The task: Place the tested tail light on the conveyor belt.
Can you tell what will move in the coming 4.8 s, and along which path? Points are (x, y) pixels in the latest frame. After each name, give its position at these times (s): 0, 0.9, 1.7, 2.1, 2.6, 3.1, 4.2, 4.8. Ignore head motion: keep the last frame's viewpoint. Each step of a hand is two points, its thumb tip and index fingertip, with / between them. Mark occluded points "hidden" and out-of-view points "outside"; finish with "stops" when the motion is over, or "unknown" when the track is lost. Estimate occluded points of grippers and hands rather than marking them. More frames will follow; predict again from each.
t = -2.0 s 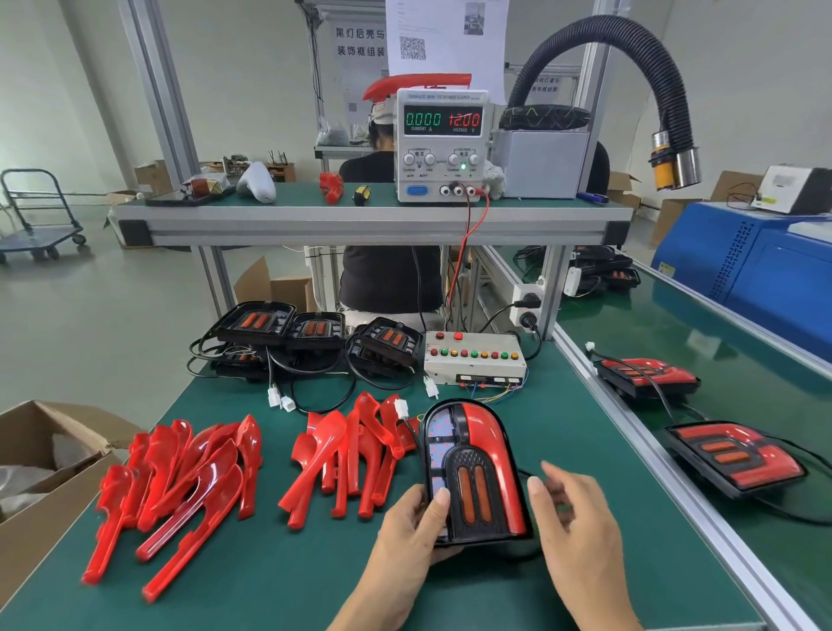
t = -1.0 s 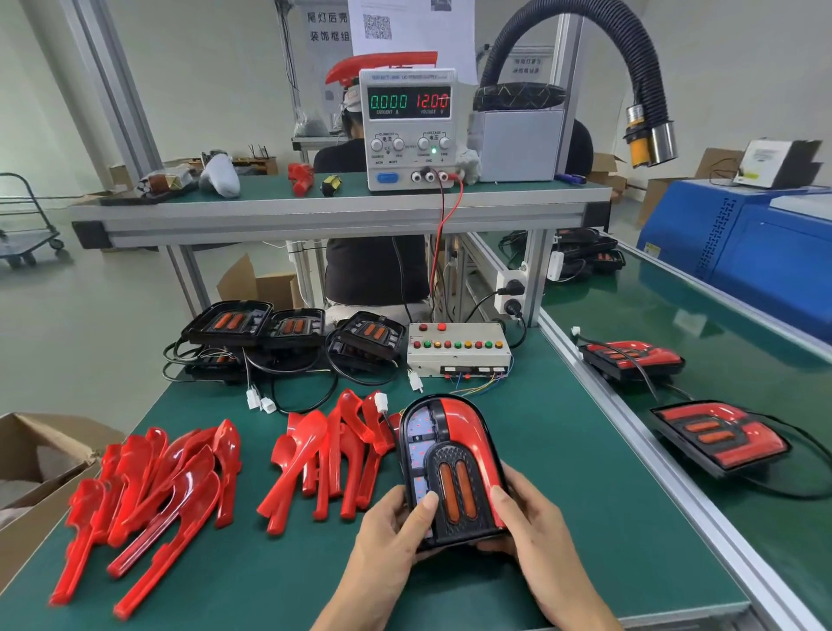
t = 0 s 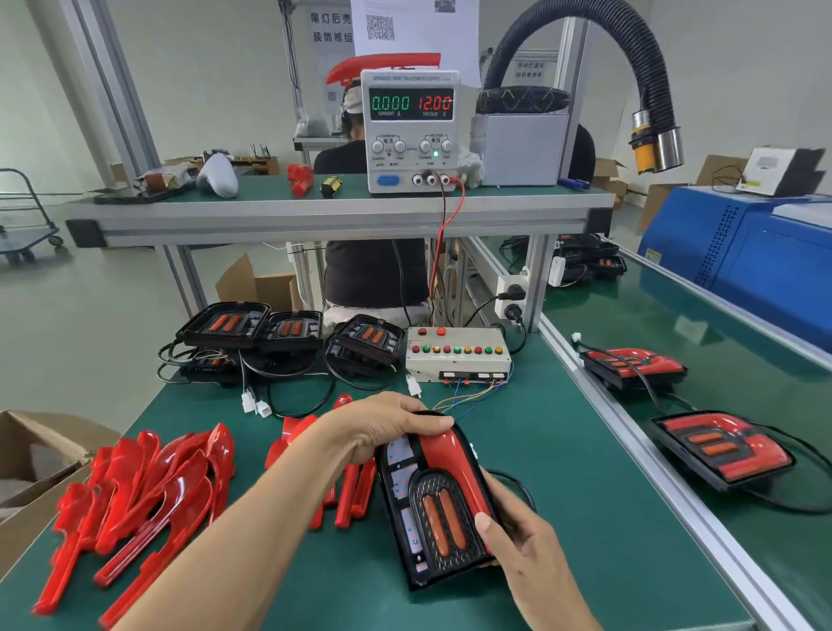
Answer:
left hand: (453, 431)/(444, 440) (444, 431)/(442, 431) (457, 436)/(442, 430) (461, 428)/(442, 428) (472, 429)/(450, 432) (452, 430)/(452, 429) (448, 429)/(448, 425) (443, 432)/(445, 427)
right hand: (473, 518)/(468, 471) (472, 514)/(470, 466) (468, 518)/(469, 467) (470, 521)/(467, 473) (447, 445)/(448, 443) (450, 441)/(446, 445) (449, 420)/(435, 429) (459, 437)/(440, 431)

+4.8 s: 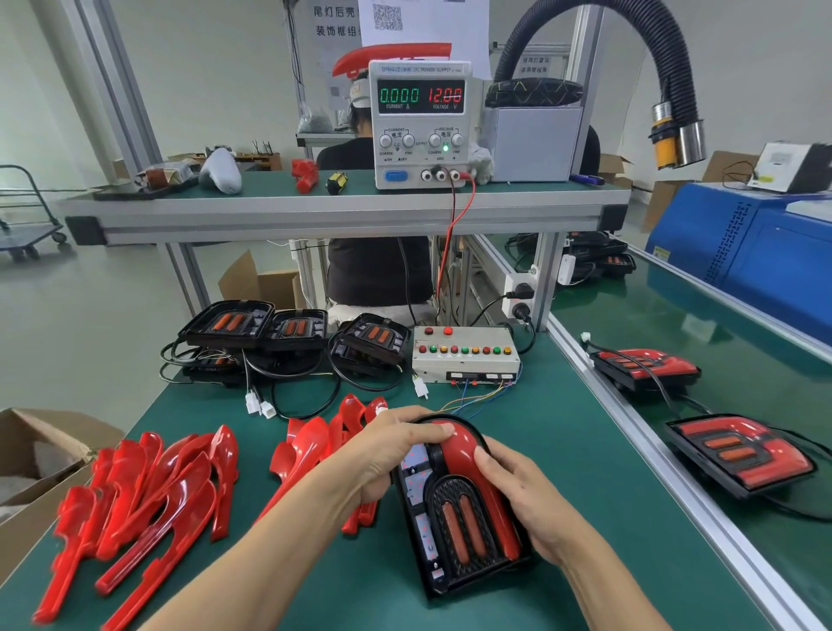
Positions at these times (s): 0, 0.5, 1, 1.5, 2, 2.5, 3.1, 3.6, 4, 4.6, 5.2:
black and red tail light with cable: (460, 507) (462, 506) (462, 505) (450, 487) (447, 489) (464, 498) (469, 501) (464, 497) (467, 498) (457, 490) (476, 485)
left hand: (453, 436)/(455, 430) (471, 433)/(459, 428) (470, 433)/(457, 427) (447, 412)/(446, 418) (449, 415)/(443, 416) (454, 421)/(457, 421) (459, 424)/(465, 422) (462, 423)/(460, 424) (465, 438)/(456, 424) (451, 424)/(449, 417) (396, 418)/(397, 411)
right hand: (470, 442)/(450, 435) (474, 457)/(454, 449) (473, 453)/(454, 453) (495, 485)/(474, 499) (489, 478)/(473, 503) (462, 426)/(453, 439) (468, 419)/(459, 444) (481, 453)/(466, 445) (483, 459)/(467, 448) (494, 486)/(484, 486) (502, 479)/(491, 483)

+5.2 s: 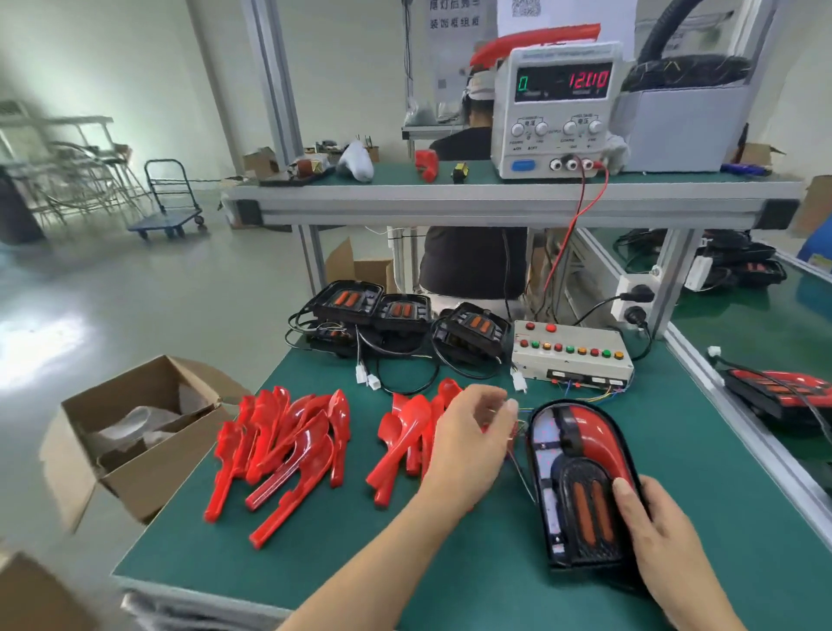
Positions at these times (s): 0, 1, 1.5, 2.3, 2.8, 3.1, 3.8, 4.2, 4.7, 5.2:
black and red tail light with cable: (585, 487) (588, 487) (588, 485) (594, 485) (602, 483) (603, 483) (590, 485) (603, 488) stops
curved red plastic lens: (295, 494) (355, 415) (551, 445) (564, 471) (576, 471) (576, 469) (560, 470) (573, 472) stops
left hand: (510, 405)/(510, 398) (353, 414)/(348, 393) (560, 437)/(544, 438) (582, 461)/(544, 446) (579, 456)/(568, 418) (582, 453)/(558, 406) (563, 462)/(546, 414) (584, 474)/(542, 403) (588, 500)/(570, 473) (579, 500)/(564, 476)
right hand: (618, 485)/(601, 488) (620, 482)/(610, 490) (619, 479)/(610, 485) (628, 476)/(615, 485) (636, 478)/(617, 484) (634, 479)/(617, 483) (612, 459)/(614, 440) (554, 429)/(562, 407) (565, 427)/(570, 403) (556, 427)/(570, 402)

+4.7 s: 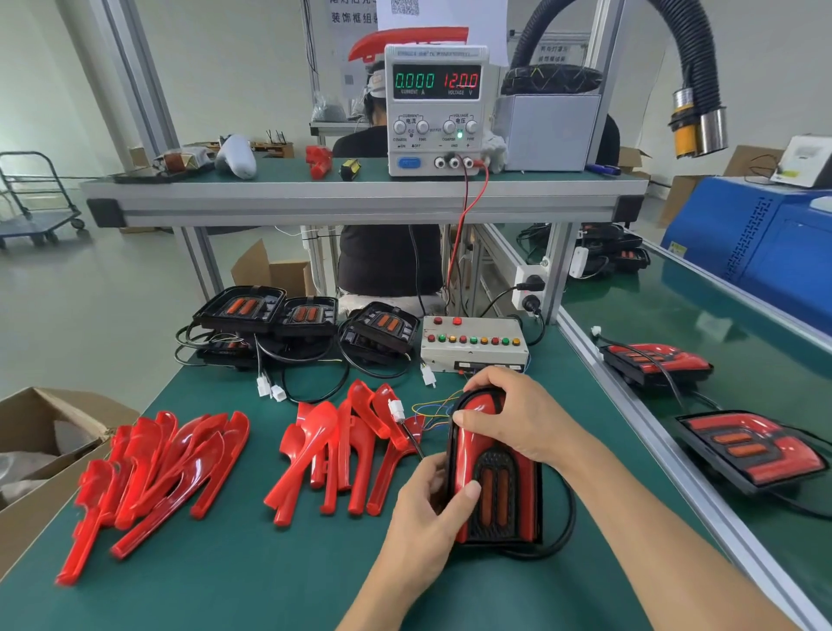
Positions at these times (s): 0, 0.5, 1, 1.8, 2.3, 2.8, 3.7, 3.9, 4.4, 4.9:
black and red tail light with cable: (494, 468) (495, 470) (499, 469) (498, 468) (498, 463) (498, 463) (503, 462) (506, 461) (515, 454) (511, 443)
curved red plastic lens: (464, 461) (463, 461) (467, 459) (465, 458) (465, 454) (465, 454) (470, 454) (472, 450) (478, 441) (470, 433)
left hand: (479, 485)/(466, 461) (473, 486)/(461, 464) (470, 483)/(464, 460) (471, 477)/(466, 458) (473, 451)/(474, 457) (466, 426)/(473, 446) (476, 411)/(487, 420) (468, 465)/(464, 438) (461, 491)/(472, 479) (461, 486)/(471, 481)
right hand: (455, 418)/(462, 394) (446, 420)/(461, 393) (471, 421)/(467, 380) (468, 421)/(470, 402) (459, 416)/(463, 401) (463, 397)/(464, 399) (469, 400)/(468, 402) (477, 408)/(474, 399) (494, 392)/(487, 382) (546, 360)/(522, 369)

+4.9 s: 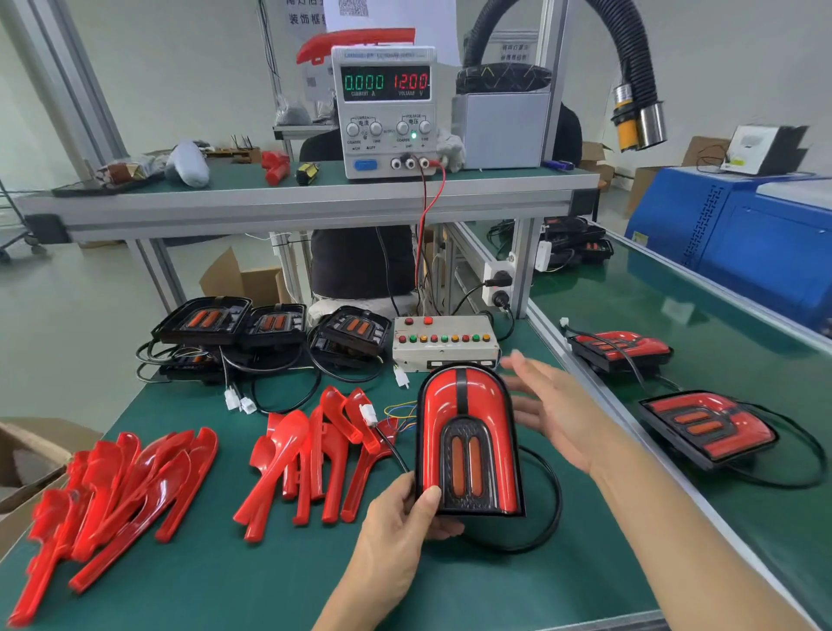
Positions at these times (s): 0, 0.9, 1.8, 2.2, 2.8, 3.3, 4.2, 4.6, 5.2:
black and red tail light with cable: (468, 441) (544, 446) (547, 417) (547, 417) (547, 417) (547, 417) (547, 417) (547, 417) (547, 406)
curved red plastic lens: (434, 433) (513, 436) (519, 412) stops
left hand: (433, 485)/(443, 480) (434, 460)/(406, 466) (482, 489)/(483, 494) (479, 431)/(471, 443) (466, 430)/(473, 439) (464, 440)/(474, 441) (467, 444)/(463, 448) (458, 428)/(456, 440) (425, 372)/(430, 365)
right hand: (508, 356)/(488, 366) (563, 461)/(555, 470) (479, 420)/(475, 428) (477, 454)/(475, 488) (486, 446)/(503, 473) (477, 454)/(491, 480) (478, 460)/(492, 485) (488, 457)/(488, 465) (566, 426)/(562, 440)

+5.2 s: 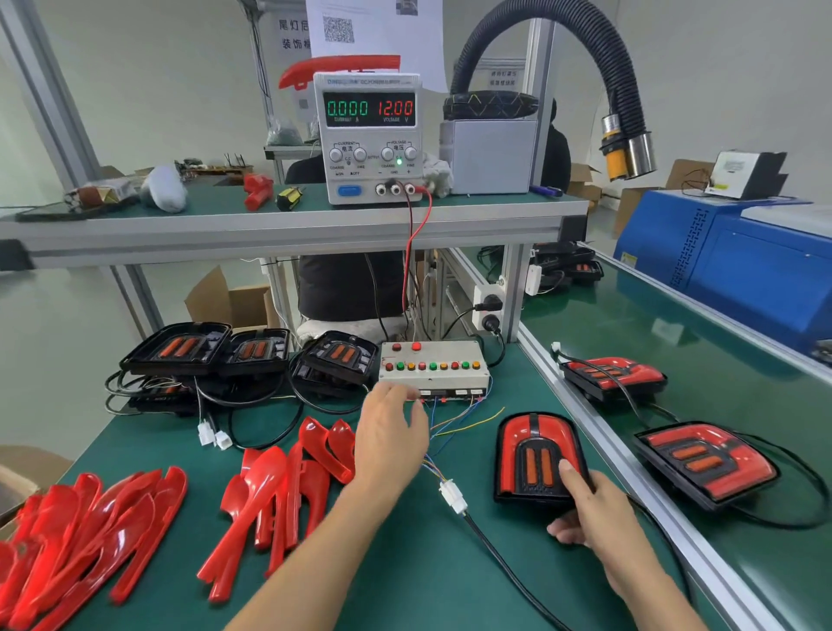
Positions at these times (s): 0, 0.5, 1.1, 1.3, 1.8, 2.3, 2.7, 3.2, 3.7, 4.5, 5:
black and red tail light with cable: (539, 459) (547, 434) (543, 430) (545, 429) (551, 425) (553, 425) (554, 425) (557, 424) (562, 420) stops
curved red plastic lens: (511, 449) (519, 429) (513, 428) (514, 427) (517, 425) (519, 425) stops
left hand: (410, 406)/(416, 398) (414, 401)/(404, 365) (406, 390)/(400, 361) (408, 390)/(403, 362) (412, 392)/(412, 361) (410, 388)/(411, 360) (408, 385)/(410, 360) (425, 400)/(428, 355) (447, 398)/(460, 362) stops
right hand: (560, 463)/(556, 477) (566, 483)/(571, 464) (560, 478)/(565, 461) stops

